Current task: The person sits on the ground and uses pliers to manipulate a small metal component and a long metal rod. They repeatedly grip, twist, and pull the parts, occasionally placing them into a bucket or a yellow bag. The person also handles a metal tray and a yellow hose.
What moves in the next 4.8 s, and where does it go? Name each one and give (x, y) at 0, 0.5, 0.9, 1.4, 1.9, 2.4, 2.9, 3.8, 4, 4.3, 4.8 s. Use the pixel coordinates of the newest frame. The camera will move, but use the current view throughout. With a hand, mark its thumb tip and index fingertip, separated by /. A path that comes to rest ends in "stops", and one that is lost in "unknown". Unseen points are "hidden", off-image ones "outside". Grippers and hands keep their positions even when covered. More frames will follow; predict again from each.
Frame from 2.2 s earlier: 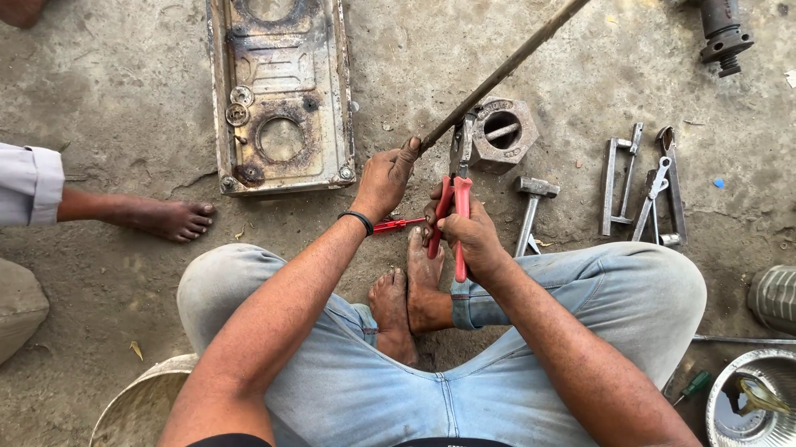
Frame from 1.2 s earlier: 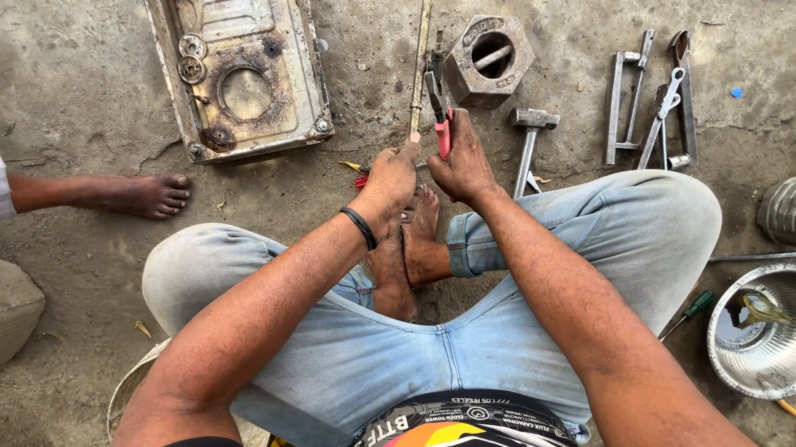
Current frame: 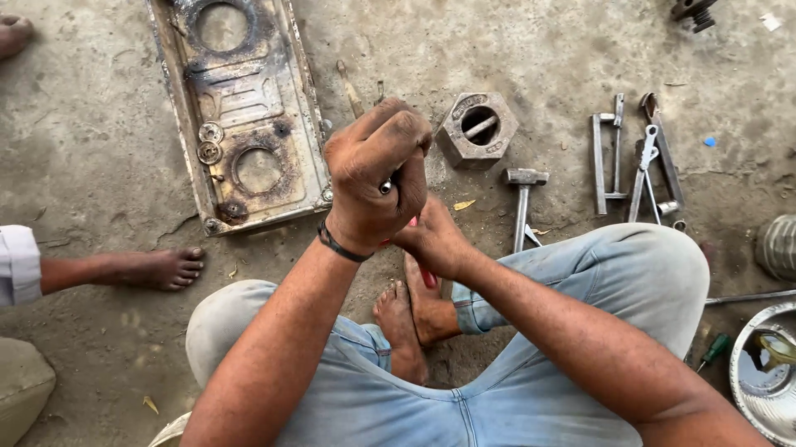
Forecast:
red-handled pliers: (420, 248) (547, 241) (608, 316) (635, 241) (596, 88) (478, 140) (408, 218) (539, 116) (493, 138) (445, 181) (429, 203)
long metal pipe: (371, 143) (562, 154) (555, 173) (603, 113) (543, 103) (364, 123) (325, 50) (454, 185) (333, 177) (291, 82) (347, 147)
small metal gas valve: hidden (541, 131) (596, 155) (662, 107) outside (510, 82) (376, 153) (587, 30) (502, 68) (404, 140) (380, 161)
left hand: (413, 138)/(423, 143) (428, 177)/(403, 48) (370, 101)/(337, 130) (362, 139)/(348, 166) (459, 243)/(439, 243) (447, 252)/(526, 104) outside (453, 218)/(465, 176) (352, 152)/(421, 150) (234, 43)/(252, 35) (306, 86)/(299, 61)
right hand: (392, 235)/(391, 218) (552, 312)/(509, 256) (646, 429)/(550, 340) (621, 321)/(568, 244) (564, 121)/(571, 90) (475, 178)/(486, 154) (413, 268)/(403, 204) (517, 146)/(540, 120) (487, 170)/(507, 141) (461, 209)/(458, 177) (447, 236)/(433, 202)

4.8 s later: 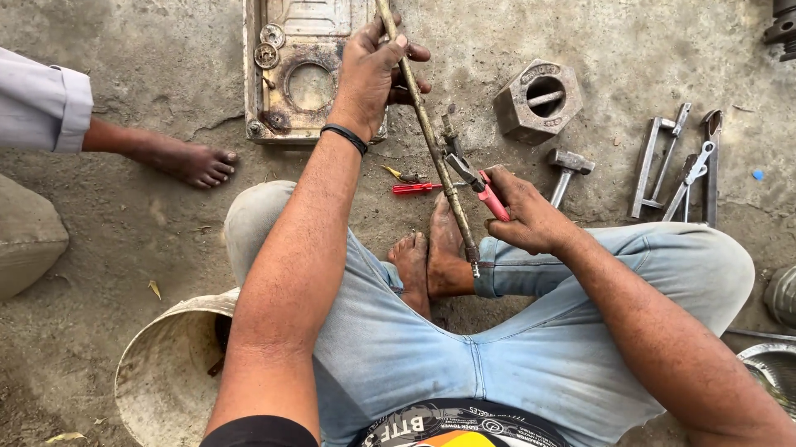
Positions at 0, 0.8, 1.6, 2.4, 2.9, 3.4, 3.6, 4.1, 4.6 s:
red-handled pliers: (483, 189) (576, 137) (612, 108) (620, 91) (542, 122) (481, 174) (486, 183) (569, 149) (580, 126)
long metal pipe: (420, 112) (545, 91) (505, 117) (508, 140) outside (424, 92) (429, 98) (545, 80) (521, 100)
small metal gas valve: (449, 134) (625, 49) (599, 54) (646, 31) (560, 58) (451, 108) (456, 113) (610, 70) (587, 69)
left hand: (401, 38)/(399, 12) (507, 133)/(498, 130) (495, 143)/(481, 142) (495, 141)/(516, 139) outside (413, 5)/(411, 4) (425, 0)/(427, 7) (519, 113)/(511, 118) (507, 136)/(487, 142)
right hand: (491, 226)/(486, 190) (540, 187)/(548, 136) (604, 146)/(636, 106) (597, 130)/(629, 98) (533, 157)/(546, 132) (475, 215)/(469, 180) (480, 218)/(469, 183) (539, 178)/(556, 133) (575, 143)/(603, 110)

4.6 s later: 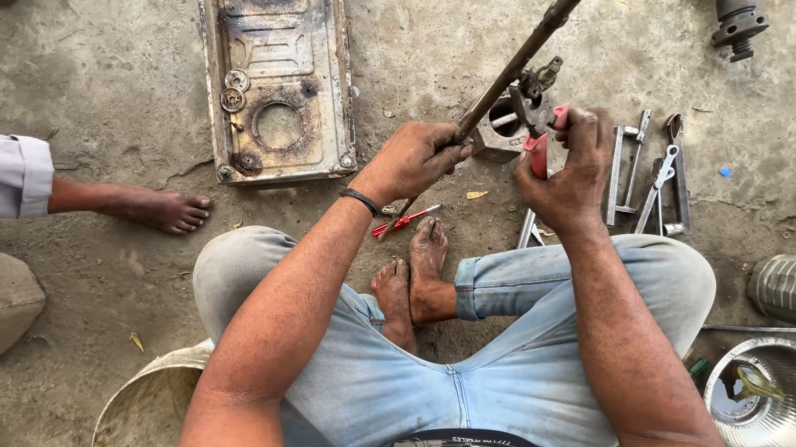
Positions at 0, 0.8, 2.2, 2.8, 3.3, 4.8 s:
red-handled pliers: (540, 134) (495, 141) (472, 181) (475, 187) (463, 186) (438, 202)
long metal pipe: (479, 114) (425, 113) (318, 159) stops
small metal gas valve: (540, 79) (456, 124) (454, 114) (424, 121) (412, 99) (424, 126)
left hand: (471, 149)/(453, 156) (463, 108)/(445, 124) (424, 94)/(454, 102) (416, 95)/(437, 96) (393, 90)/(414, 70) (413, 95)/(432, 108)
right hand: (537, 151)/(560, 117) (500, 174)/(515, 128) (471, 224)/(454, 190) (470, 209)/(457, 202) (453, 219)/(446, 224) (438, 231)/(422, 240)

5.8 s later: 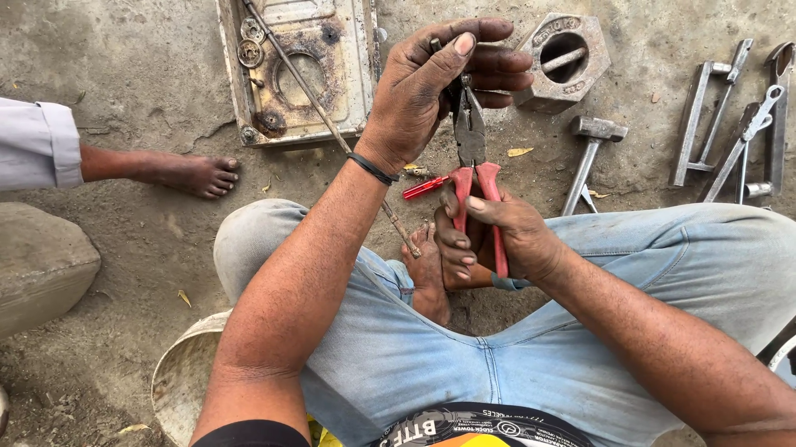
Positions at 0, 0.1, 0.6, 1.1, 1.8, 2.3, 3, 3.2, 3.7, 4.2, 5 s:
red-handled pliers: (473, 171) (467, 167) (473, 160) (546, 98) (484, 147) (475, 141) (487, 140) (489, 140) (499, 121) (498, 120) (507, 126)
small metal gas valve: (448, 72) (445, 71) (457, 60) (404, 62) hidden hidden (402, 36) (416, 35) (406, 65) hidden hidden
left hand: (455, 47)/(490, 29) (465, 40)/(490, 23) (467, 32)/(484, 18) (406, 20)/(424, 35) (356, 20)/(369, 41) (425, 83)/(429, 83) (389, 45)/(408, 11) (411, 41)/(420, 7) (416, 41)/(422, 44) (414, 140)/(421, 135) (436, 124)/(435, 120)
right hand: (469, 201)/(453, 210) (453, 193)/(446, 199) (451, 186)/(450, 187) (520, 120)/(519, 128) (484, 171)/(498, 168) (472, 165)/(487, 157) (482, 164)/(500, 161) (483, 165)/(499, 161) (494, 150)/(510, 147) (493, 145)/(511, 139) (500, 148)/(513, 142)

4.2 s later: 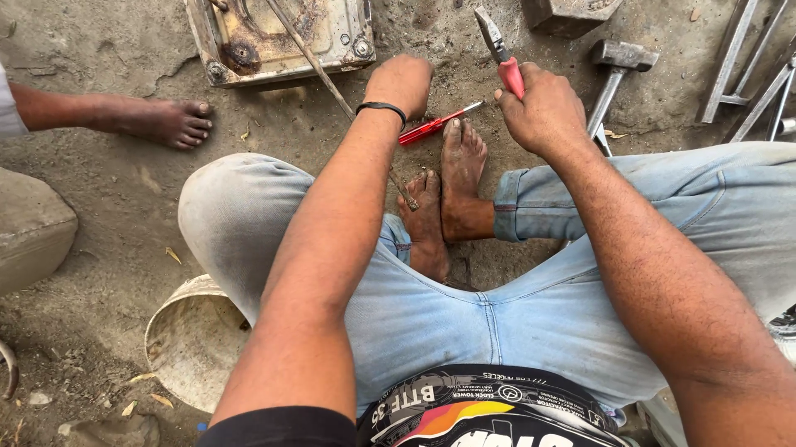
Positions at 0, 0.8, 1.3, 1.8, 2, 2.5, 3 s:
red-handled pliers: (507, 67) (517, 74) (515, 76) (517, 80) (519, 77) (524, 82) (527, 85)
left hand: (412, 90)/(420, 84) (437, 71)/(435, 66) outside outside outside outside outside
right hand: (500, 96)/(521, 90) (508, 100)/(523, 93) (509, 100)/(524, 89) (512, 100)/(525, 90) (515, 103)/(529, 91) (516, 103)/(534, 93) (523, 108)/(534, 90)

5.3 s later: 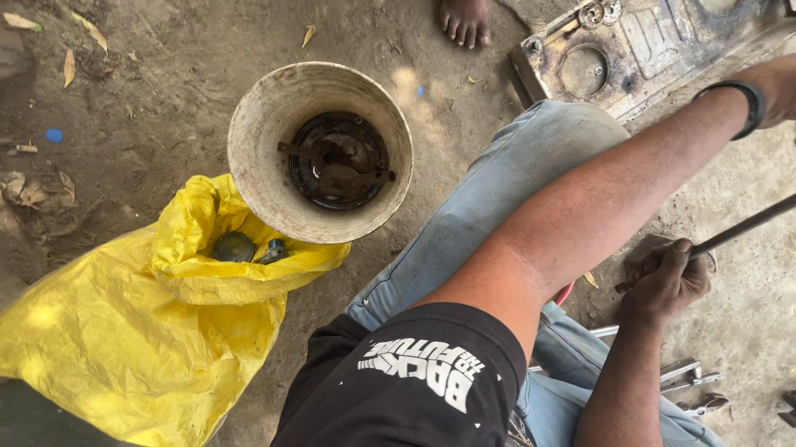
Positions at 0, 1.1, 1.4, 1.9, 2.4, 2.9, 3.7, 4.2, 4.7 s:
long metal pipe: (746, 226) outside (620, 9) (373, 43) (414, 18) (416, 18) (460, 6) stops
small metal gas valve: hidden hidden hidden hidden (346, 101) (348, 105) (386, 84) (441, 136) hidden
small metal gas valve: hidden hidden hidden hidden hidden hidden (373, 71) (432, 112) hidden
left hand: outside outside outside (362, 5)/outside (377, 69)/(382, 52) (376, 72)/(381, 55) (336, 32)/(398, 30) (404, 73)/(448, 87) (453, 119)/(458, 118)
right hand: (679, 242)/(658, 256) (650, 243)/(636, 241) (673, 246)/(655, 245) (684, 242)/(666, 240) (671, 239)/(658, 242) (668, 240)/(657, 242) (664, 235)/(652, 238) (651, 234)/(642, 236) (644, 239)/(641, 230)

